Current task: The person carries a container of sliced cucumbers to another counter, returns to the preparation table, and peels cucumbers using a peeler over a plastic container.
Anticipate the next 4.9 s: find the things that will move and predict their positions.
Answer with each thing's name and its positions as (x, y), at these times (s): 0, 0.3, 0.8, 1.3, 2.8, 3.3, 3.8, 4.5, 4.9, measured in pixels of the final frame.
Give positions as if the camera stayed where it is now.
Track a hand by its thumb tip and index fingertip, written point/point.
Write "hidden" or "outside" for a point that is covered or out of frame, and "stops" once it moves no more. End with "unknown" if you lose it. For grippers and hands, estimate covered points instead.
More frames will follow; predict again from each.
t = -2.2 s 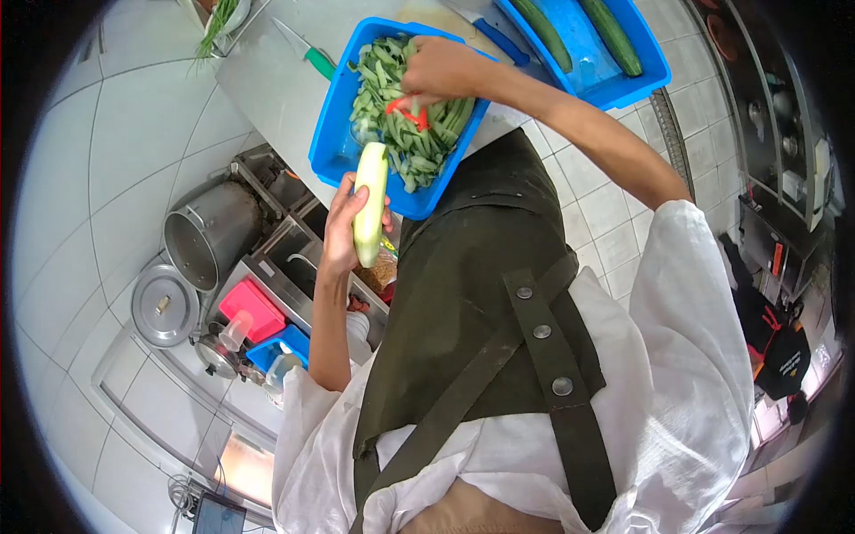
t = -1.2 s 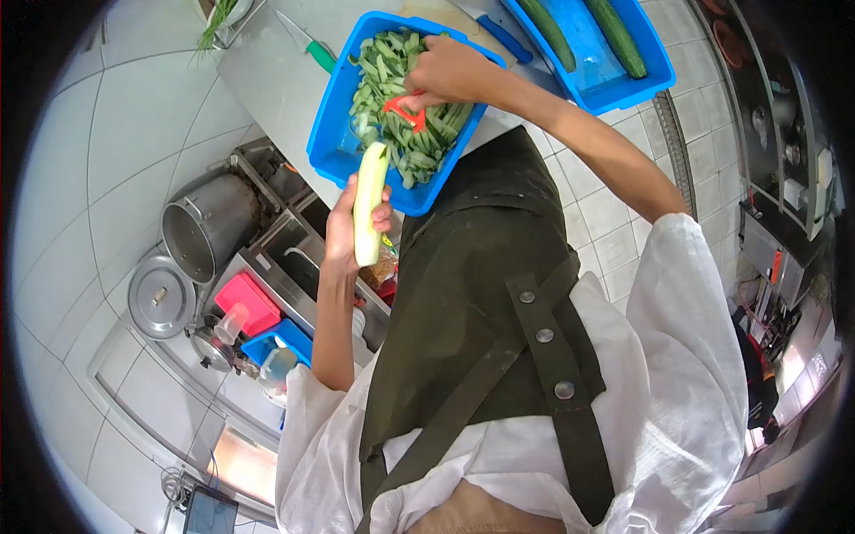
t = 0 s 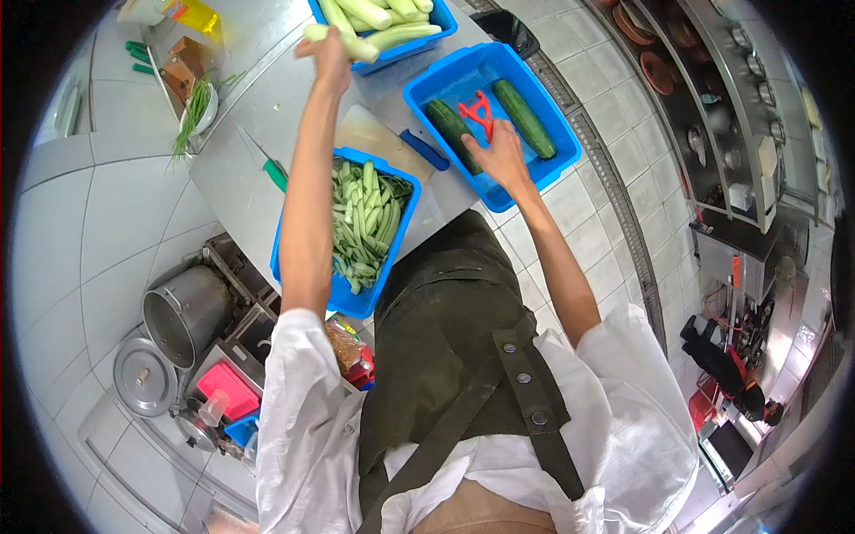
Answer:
red vegetable peeler: (480, 116) (485, 109) (351, 242) (293, 259) (339, 276) (338, 289) (346, 282) (336, 305) (337, 308)
thick cucumber: (453, 133) (464, 132) (304, 277) (315, 285) (296, 266) (305, 273) (292, 270) (270, 273) (271, 278)
left hand: (337, 28)/(310, 38) (391, 89)/(363, 83) (272, 262)/(298, 246) (278, 272)/(302, 249) (256, 269)/(273, 246) (267, 271)/(282, 243) (256, 273)/(272, 250) (230, 291)/(246, 257) (233, 294)/(243, 259)
right hand: (460, 140)/(485, 136) (457, 141)/(483, 127) (356, 249)/(352, 182) (303, 263)/(309, 253) (347, 282)/(344, 271) (341, 278)/(339, 268) (354, 285)/(353, 275) (349, 306)/(346, 299) (342, 299)/(340, 293)

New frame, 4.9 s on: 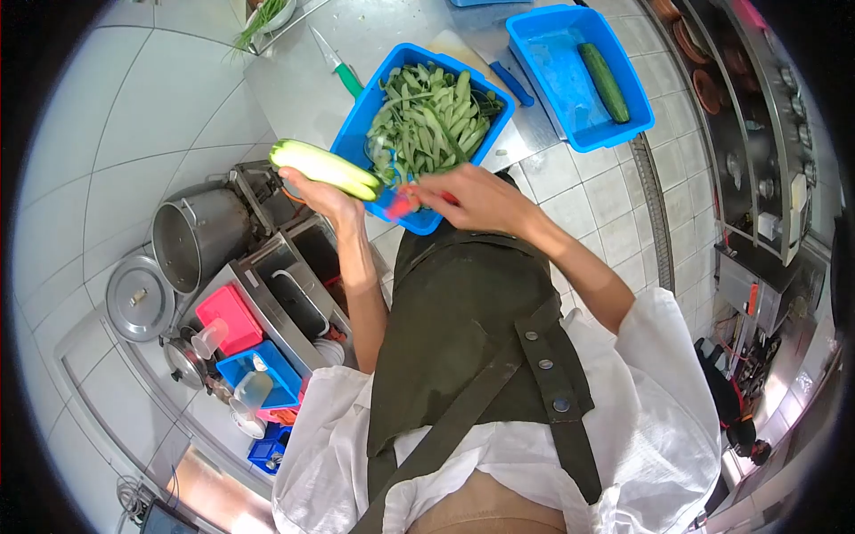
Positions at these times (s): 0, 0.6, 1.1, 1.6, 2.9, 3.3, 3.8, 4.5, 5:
red vegetable peeler: (412, 200) (420, 200) (401, 184) (386, 164) (427, 191) (393, 172) (438, 152) (434, 186) (435, 207)
left hand: (279, 175)/(298, 145) (279, 167)/(302, 144) (278, 171)/(301, 144) (289, 160)/(314, 133) (285, 165)/(314, 142) (295, 162)/(320, 138) (275, 171)/(311, 142) (288, 166)/(320, 143) (287, 167)/(312, 142)
right hand: (422, 189)/(418, 185) (433, 203)/(429, 195) (415, 183)/(415, 180) (405, 173)/(401, 168) (444, 192)/(444, 185) (412, 174)/(409, 169) (454, 150)/(456, 149) (454, 188)/(452, 182) (449, 205)/(446, 197)

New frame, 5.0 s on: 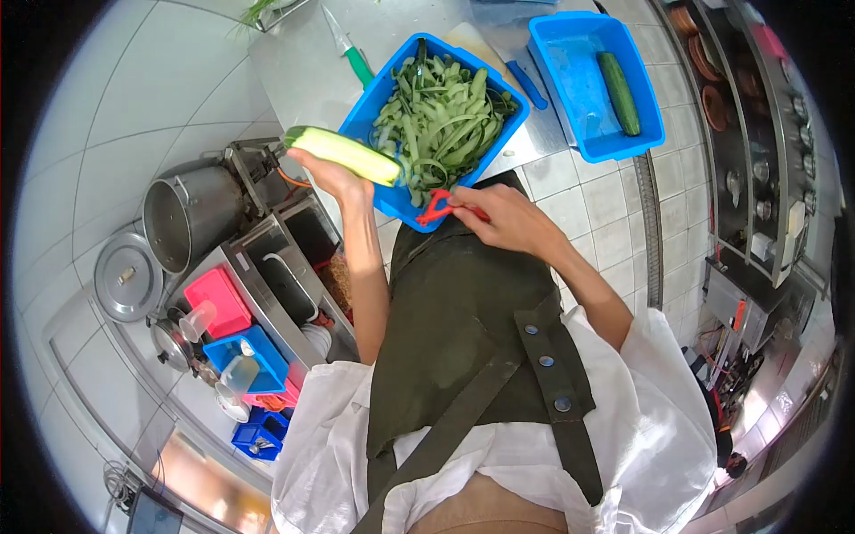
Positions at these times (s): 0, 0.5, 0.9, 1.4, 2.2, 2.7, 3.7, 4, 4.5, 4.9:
red vegetable peeler: (442, 207) (412, 173) (414, 158) (388, 140) (451, 166) (415, 153) (428, 159) (451, 151) (458, 151) (459, 105)
thick cucumber: (343, 155) (340, 153) (349, 155) (354, 153) (346, 138) (348, 143) (346, 134) (338, 138) (350, 142) (350, 164)
left hand: (289, 153)/(317, 128) (285, 152)/(314, 123) (288, 146)/(319, 124) (287, 144)/(316, 112) (295, 126)/(332, 112) (288, 133)/(320, 115) (289, 130)/(320, 100) (287, 128)/(314, 97) (311, 114)/(322, 112) (299, 148)/(343, 135)
right hand: (458, 206)/(454, 198) (431, 184)/(425, 176) (443, 175)/(439, 166) (421, 157)/(414, 146) (465, 176)/(458, 163) (448, 172)/(444, 158) (459, 174)/(451, 160) (473, 166)/(468, 153) (459, 164)/(466, 155) (428, 135)/(456, 154)

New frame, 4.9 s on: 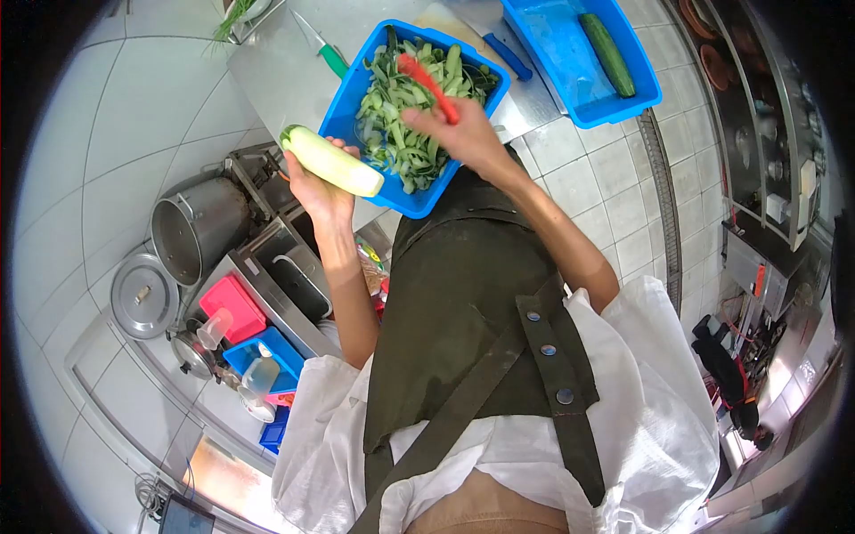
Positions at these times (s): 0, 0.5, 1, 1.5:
red vegetable peeler: (427, 85) (474, 121) (466, 128) (397, 128)
thick cucumber: (331, 160) (320, 191) (330, 197) (385, 216)
left hand: (280, 153)/(320, 134) (303, 166)/(312, 136) (313, 174)/(335, 161) (392, 200)/(392, 178)
right hand: (399, 121)/(433, 136) (482, 136)/(491, 127) (480, 139)/(478, 121) (392, 122)/(427, 101)

